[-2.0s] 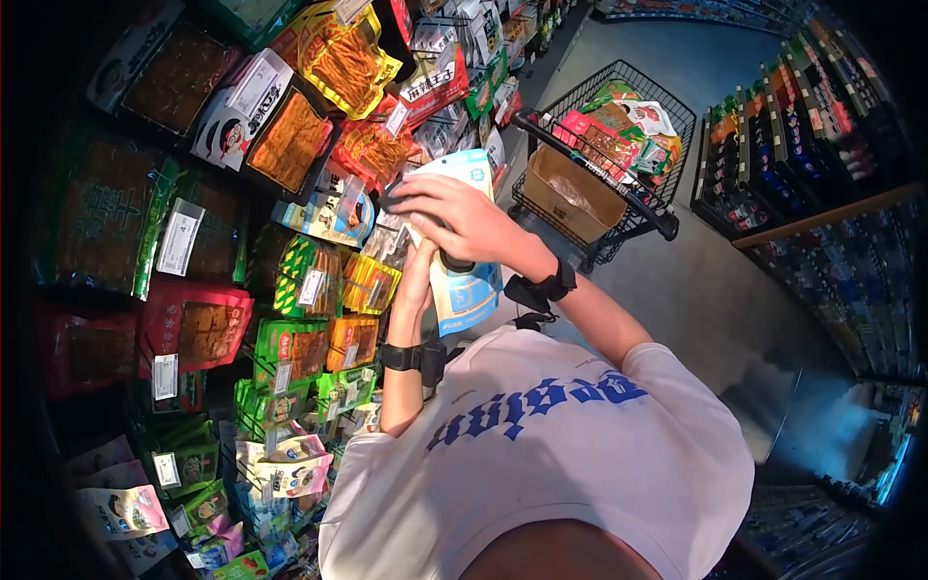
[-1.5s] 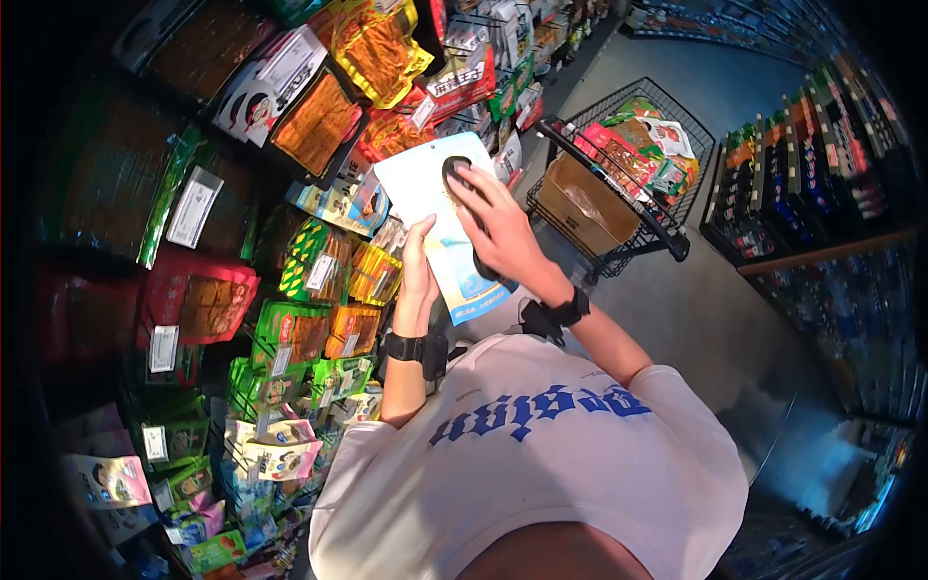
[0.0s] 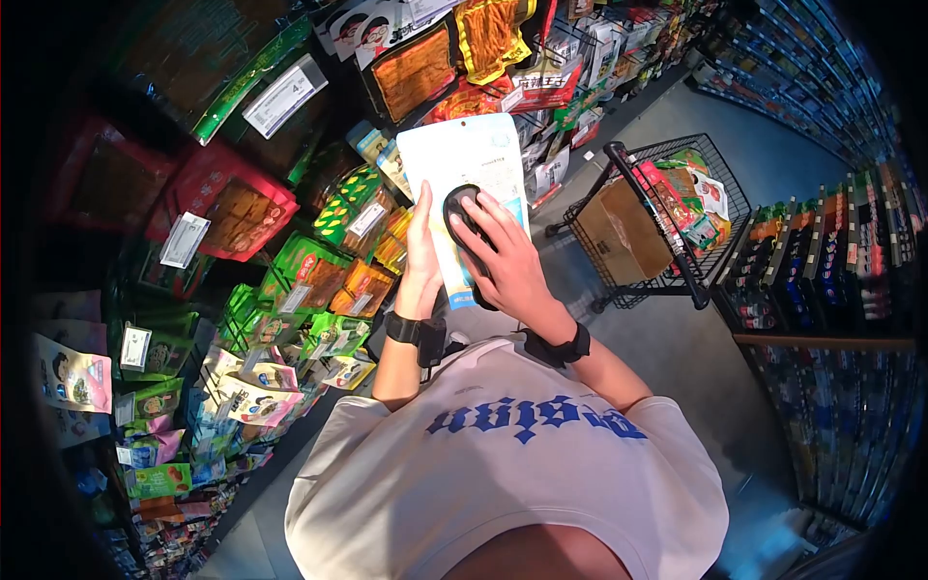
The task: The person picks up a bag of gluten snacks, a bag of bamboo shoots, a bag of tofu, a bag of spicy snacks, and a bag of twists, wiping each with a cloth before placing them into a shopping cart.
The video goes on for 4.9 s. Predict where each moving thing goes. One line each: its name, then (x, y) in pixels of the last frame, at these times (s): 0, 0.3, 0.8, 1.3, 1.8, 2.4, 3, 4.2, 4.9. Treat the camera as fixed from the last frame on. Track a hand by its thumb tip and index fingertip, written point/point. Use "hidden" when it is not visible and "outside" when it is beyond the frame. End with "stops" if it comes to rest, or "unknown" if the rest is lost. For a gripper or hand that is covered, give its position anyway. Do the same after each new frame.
light blue and cream snack bag: (464, 207) (448, 213) (459, 213) (572, 202) (637, 193) (661, 164) (601, 146) (667, 173) (693, 186)
pink and dark gray cloth: (465, 229) (443, 235) (441, 242) (616, 211) (693, 241) (690, 222) (632, 161) (706, 218) (703, 225)
left hand: (420, 184)/(465, 176) (405, 198)/(446, 188) (416, 203)/(448, 200) (567, 177)/(590, 178) (626, 157)/(642, 160) (620, 165)/(602, 146) (585, 152)/(599, 161) (650, 151)/(665, 164) (634, 181)/(631, 188)
right hand: (468, 256)/(458, 219) (449, 266)/(438, 228) (444, 269)/(438, 234) (601, 215)/(621, 179) (689, 223)/(678, 206) (688, 198)/(684, 200) (634, 161)/(639, 143) (702, 180)/(686, 182) (703, 196)/(695, 200)

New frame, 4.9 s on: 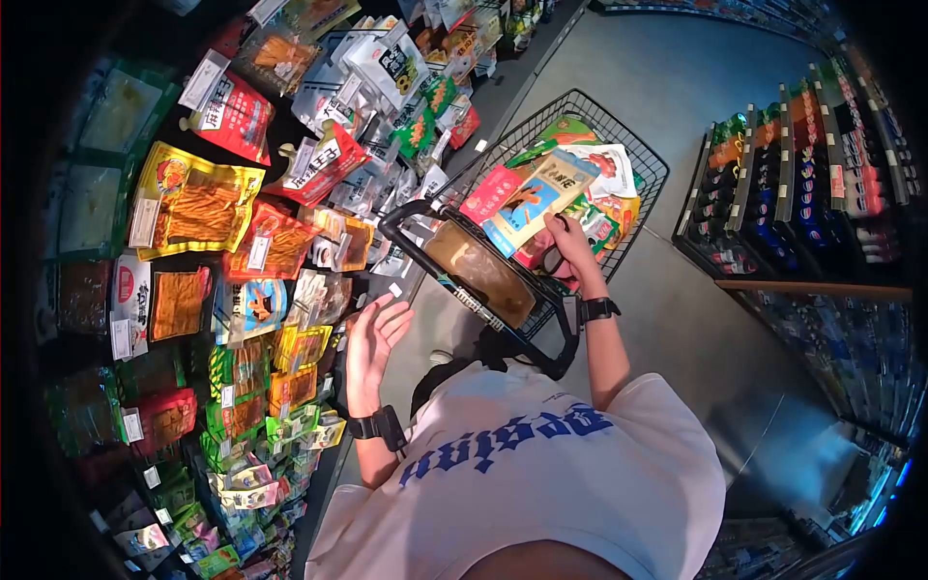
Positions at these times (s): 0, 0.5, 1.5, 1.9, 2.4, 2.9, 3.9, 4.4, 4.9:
light blue and cream snack bag: (536, 200) (519, 207) (519, 207) (519, 207) (519, 207) (519, 207) (519, 207) hidden hidden
pink and dark gray cloth: (557, 255) (530, 252) (334, 478) (402, 472) (420, 477) (385, 517) (335, 574) (299, 558) (283, 542)
left hand: (373, 304)/(392, 295) (336, 360)/(353, 346) (333, 473)/(327, 459) (396, 469)/(383, 455) (418, 479)/(411, 468) (381, 514)/(372, 504) (326, 568)/(322, 562) (292, 554)/(290, 554) (281, 544)/(272, 537)
right hand: (547, 216)/(542, 221) (524, 225)/(528, 218) (345, 492)/(338, 479) (413, 479)/(406, 469) (440, 474)/(429, 472) (387, 518)/(380, 512) (346, 578)/(339, 579) (306, 560)/(297, 563) (278, 538)/(272, 538)

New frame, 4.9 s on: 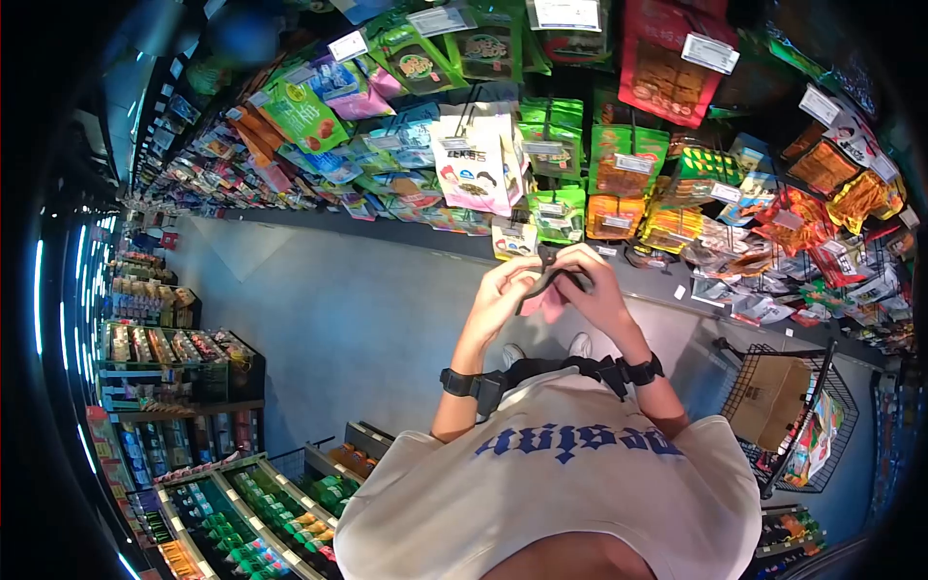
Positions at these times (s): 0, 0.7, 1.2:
pink and dark gray cloth: (550, 290) (498, 288) (519, 271)
left hand: (531, 281)/(539, 261) (491, 255)/(486, 246) (512, 292)/(509, 255)
right hand: (561, 281)/(556, 269) (504, 285)/(506, 274) (530, 261)/(540, 250)

